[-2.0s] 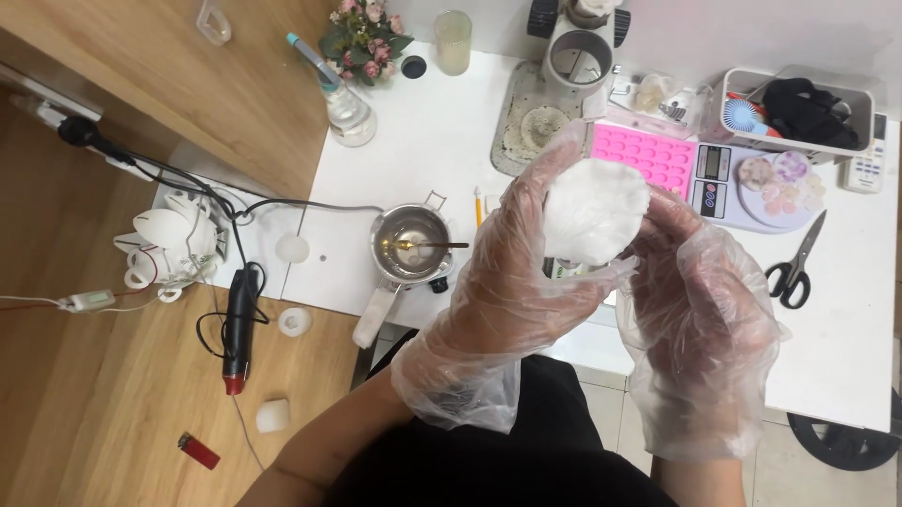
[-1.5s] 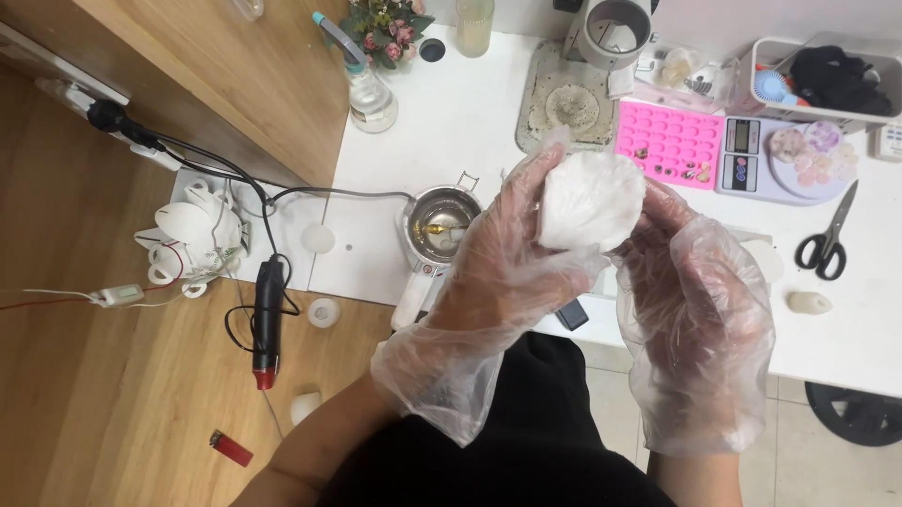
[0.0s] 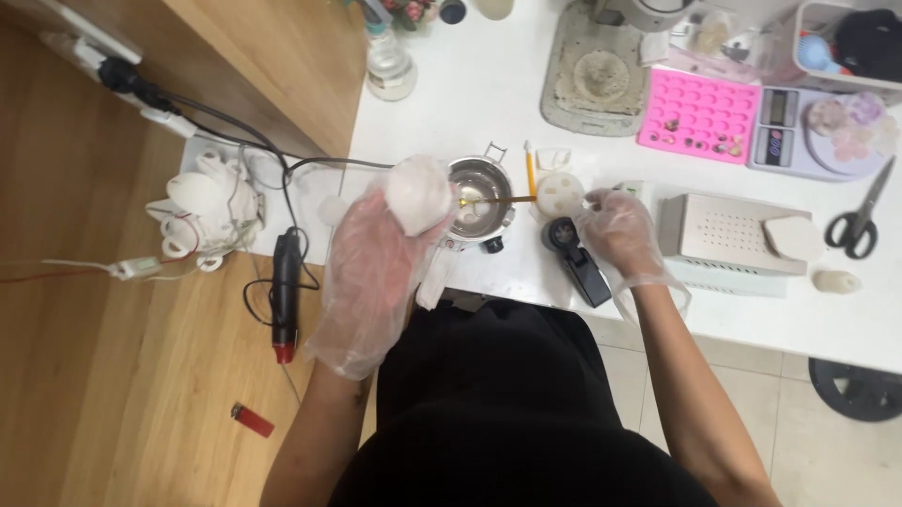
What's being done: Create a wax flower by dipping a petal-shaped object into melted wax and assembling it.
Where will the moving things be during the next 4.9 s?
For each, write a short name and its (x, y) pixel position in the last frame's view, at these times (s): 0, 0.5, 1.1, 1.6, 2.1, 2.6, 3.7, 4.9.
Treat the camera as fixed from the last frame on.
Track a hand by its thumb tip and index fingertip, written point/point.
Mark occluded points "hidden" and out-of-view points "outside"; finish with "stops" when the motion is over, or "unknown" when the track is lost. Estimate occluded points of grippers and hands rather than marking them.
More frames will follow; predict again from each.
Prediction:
thin white wax petal: (419, 193) (390, 220) (443, 219) (550, 145) (557, 133) (555, 133) (554, 138) (562, 150)
white silicone petal mold: (416, 201) (388, 226) (441, 225) (547, 151) (554, 139) (552, 139) (551, 145) (558, 157)
yellow sculpting tool: (530, 170) (533, 165) (596, 98) (656, 87) (681, 82) (678, 88) (683, 93) (673, 101)
left hand: (374, 182)/(413, 164) (339, 216)/(374, 192) (396, 207)/(418, 191) (487, 120)/(530, 114) (499, 105)/(550, 101) (493, 111)/(542, 102) (493, 119)/(536, 107) (511, 127)/(538, 117)
right hand: (584, 210)/(588, 197) (539, 172)/(554, 173) (598, 95)/(595, 119) (664, 79)/(654, 83) (693, 73)/(677, 75) (680, 78)/(677, 83) (687, 85)/(686, 91) (674, 95)/(662, 102)

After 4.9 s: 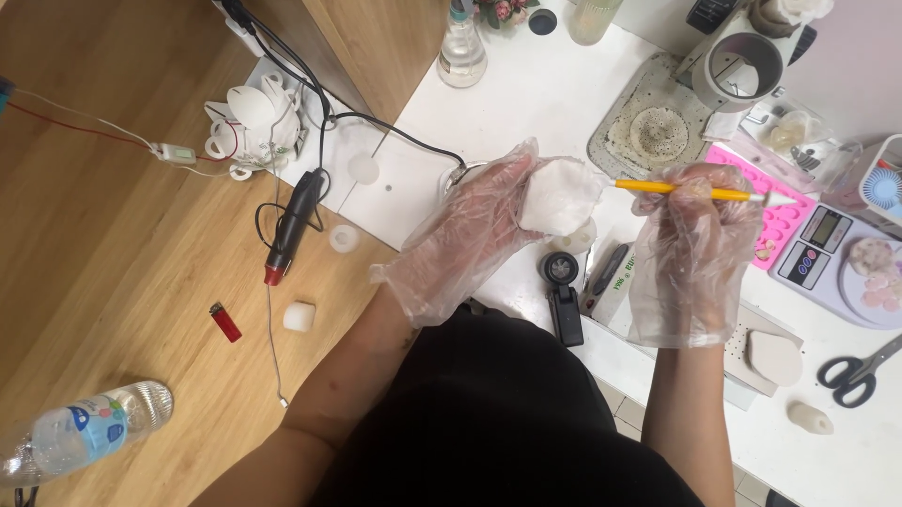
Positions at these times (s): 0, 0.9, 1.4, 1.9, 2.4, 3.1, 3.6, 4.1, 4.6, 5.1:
thin white wax petal: (561, 196) (574, 208) (567, 215) (566, 219) (566, 225) (568, 237) (560, 214) (566, 183) (567, 168) (556, 159)
white silicone petal mold: (555, 201) (568, 214) (560, 220) (557, 223) (557, 229) (559, 239) (552, 218) (560, 189) (563, 180) (551, 168)
yellow sculpting tool: (686, 190) (681, 194) (678, 189) (669, 188) (665, 184) (657, 181) (652, 180) (657, 180) (647, 189) (732, 183)
left hand: (519, 155)/(552, 156) (532, 163)/(577, 175) (530, 157)/(575, 187) (531, 158)/(574, 184) (523, 166)/(563, 176) (539, 173)/(569, 185) (529, 153)/(566, 175) (520, 134)/(568, 150) (527, 137)/(569, 144) (515, 133)/(558, 127)
right hand: (687, 185)/(676, 187) (679, 193)/(670, 193) (679, 194)/(672, 189) (666, 192)/(661, 186) (664, 189)/(659, 186) (670, 174)/(658, 186) (683, 188)/(656, 192) (645, 184)/(638, 195) (651, 184)/(636, 191) (718, 175)/(710, 203)

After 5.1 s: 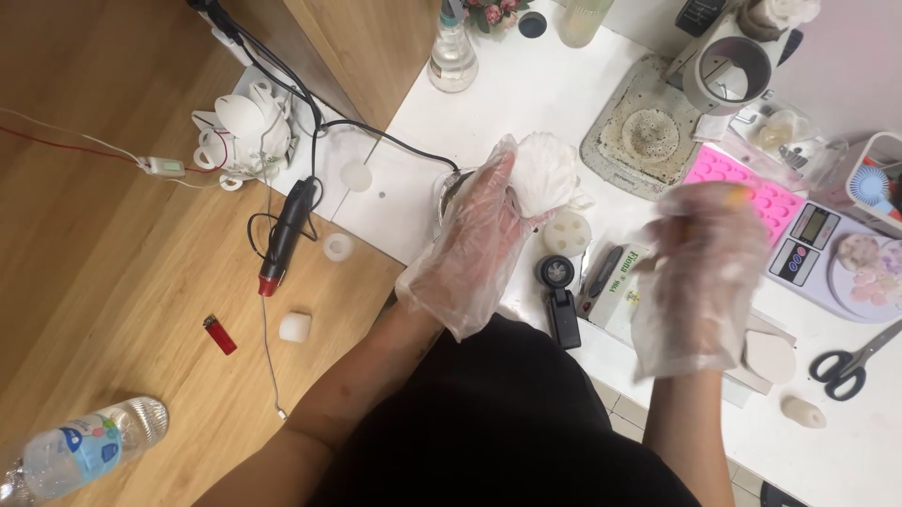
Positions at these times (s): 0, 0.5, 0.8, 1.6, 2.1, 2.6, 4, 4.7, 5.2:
thin white wax petal: (545, 172) (550, 166) (564, 173) (551, 218) (536, 133) (437, 153) (364, 199) (391, 221) (476, 152)
white silicone petal mold: (540, 184) (534, 171) (513, 166) hidden hidden (364, 184) stops
yellow sculpting tool: (719, 194) (589, 190) (614, 194) (598, 305) (574, 190) (480, 197) (613, 240) stops
white wax flower: (786, 11) (786, 11) (786, 11) (786, 11) (786, 11) (786, 11) (786, 11) (782, 12) (736, 5)
left hand: (503, 148)/(546, 140) (521, 173)/(529, 145) (475, 147)/(516, 133) (394, 185)/(388, 168) (407, 190)/(382, 170) (378, 119)/(467, 128) (325, 183)/(369, 169) (355, 206)/(386, 190) (427, 143)/(482, 124)
right hand: (705, 187)/(698, 214) (546, 185)/(553, 182) (570, 186)/(588, 188) (576, 232)/(598, 227) (539, 153)/(567, 153) (448, 182)/(475, 165) (760, 85)/(848, 82) (754, 54)/outside (697, 83)/outside

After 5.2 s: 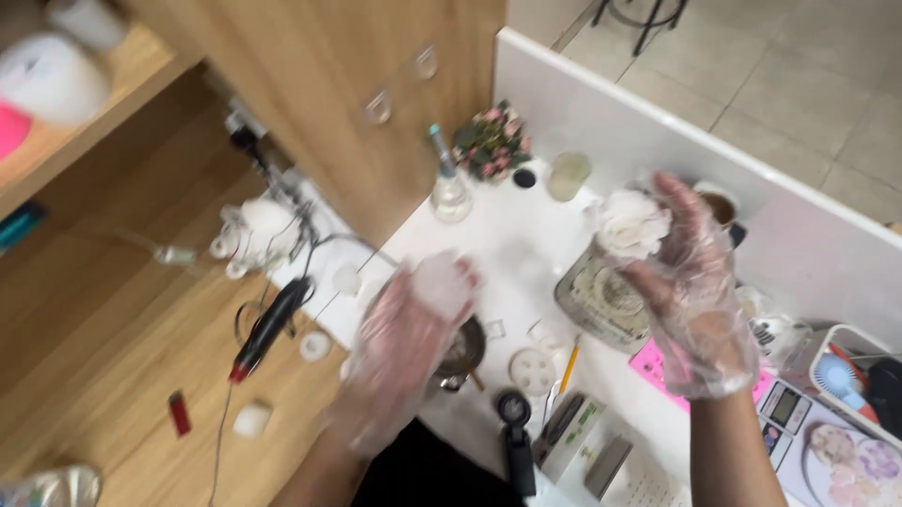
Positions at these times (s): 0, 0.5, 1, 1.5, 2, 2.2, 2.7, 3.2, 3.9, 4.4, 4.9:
thin white wax petal: (441, 283) hidden hidden hidden hidden hidden (345, 322) (339, 318) (330, 318) (349, 309) hidden
white wax flower: (629, 224) (411, 302) (345, 316) (339, 334) (336, 372) (322, 370) (319, 358) (308, 347) (283, 360) (307, 349) (283, 324)
left hand: (399, 271)/(450, 260) (363, 272)/(435, 259) (310, 293)/(390, 264) (344, 335)/(400, 283) (309, 344)/(397, 297) (281, 347)/(391, 305) (284, 307)/(381, 297) (325, 390)/(379, 280) (316, 401)/(335, 279) (346, 405)/(362, 280) (296, 353)/(370, 263)
right hand: (610, 268)/(663, 172) (416, 337)/(464, 257) (356, 349)/(415, 273) (358, 360)/(427, 308) (360, 369)/(425, 356) (362, 367)/(428, 357) (355, 374)/(414, 346) (353, 361)/(388, 325) (331, 390)/(377, 346) (348, 377)/(397, 350) (325, 384)/(389, 334)

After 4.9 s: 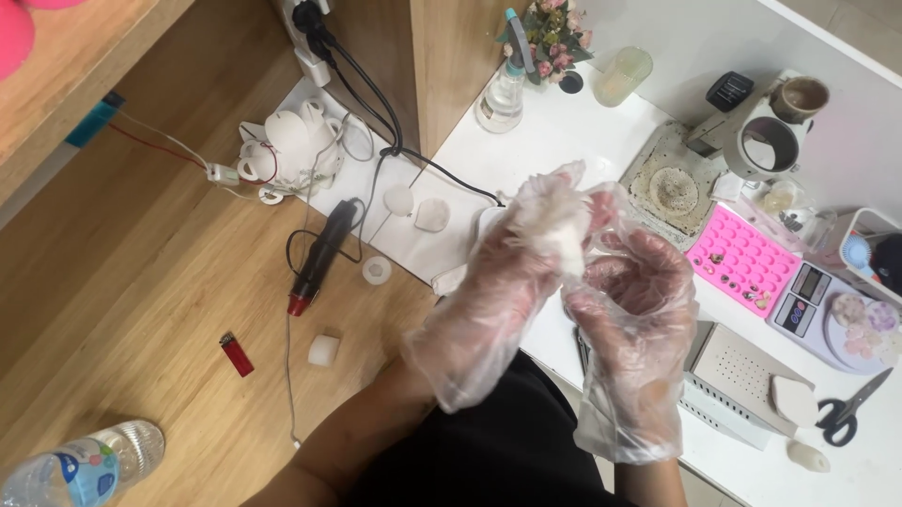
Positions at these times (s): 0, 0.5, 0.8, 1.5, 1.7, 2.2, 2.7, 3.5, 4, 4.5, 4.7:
white wax flower: (550, 221) (545, 219) (567, 230) (583, 276) (586, 283) (587, 289) (590, 285) (571, 238) (550, 224) (485, 207) (480, 210)
gold spoon: (595, 279) (595, 279) (595, 279) (595, 279) (595, 279) (595, 279) (595, 279) (595, 279) (595, 279) (533, 264) (531, 270)
left hand: (563, 252)/(569, 166) (557, 271)/(576, 170) (577, 269)/(587, 186) (585, 321)/(609, 265) (583, 326)/(609, 271) (584, 330)/(620, 267) (587, 326)/(616, 275) (565, 281)/(592, 217) (562, 268)/(569, 209) (501, 232)/(507, 193) (491, 231)/(496, 201)
right hand: (570, 287)/(630, 233) (544, 274)/(571, 239) (559, 280)/(598, 245) (644, 227)/(632, 205) (620, 236)/(605, 231) (583, 242)/(589, 240) (590, 234)/(586, 225) (694, 187)/(673, 191) (698, 178)/(693, 193) (545, 274)/(562, 300) (544, 279)/(555, 307)

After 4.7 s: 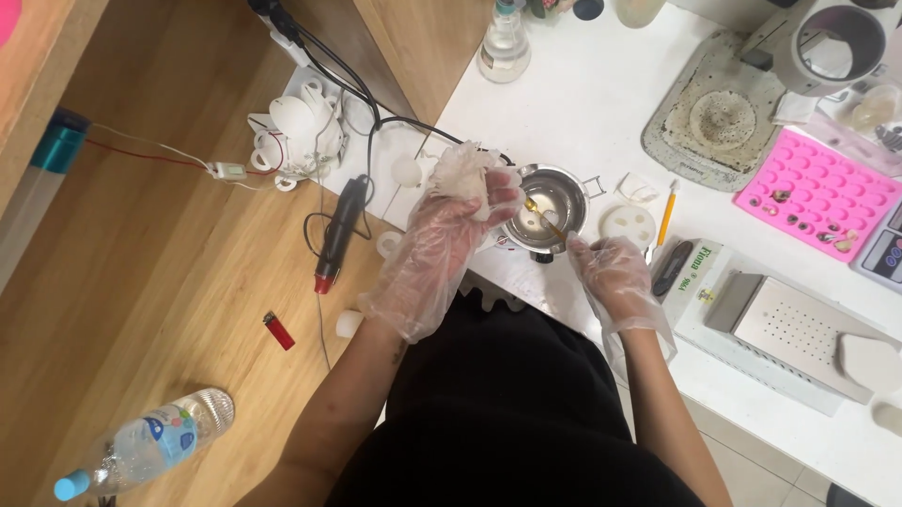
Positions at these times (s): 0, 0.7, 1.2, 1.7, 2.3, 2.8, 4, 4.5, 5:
white wax flower: (467, 177) (480, 183) (509, 184) (515, 183) (513, 180) (521, 182) (570, 232) (573, 227) (573, 216)
gold spoon: (554, 228) (587, 220) (567, 226) (560, 225) (581, 233) (538, 201) (538, 201) (538, 201) hidden
left hand: (477, 201)/(488, 163) (489, 198)/(502, 174) (519, 200)/(531, 177) (514, 201)/(531, 183) (525, 204)/(527, 198) (534, 208)/(541, 187) (578, 264)/(599, 212) (574, 261)/(597, 211) (582, 251)/(596, 188)
right hand: (568, 238)/(587, 266) (622, 258)/(620, 284) (608, 268)/(608, 298) (584, 279)/(592, 308) (612, 265)/(604, 275) (589, 234)/(589, 203) (624, 207)/(612, 206) (647, 213)/(621, 198) (635, 241)/(631, 184)

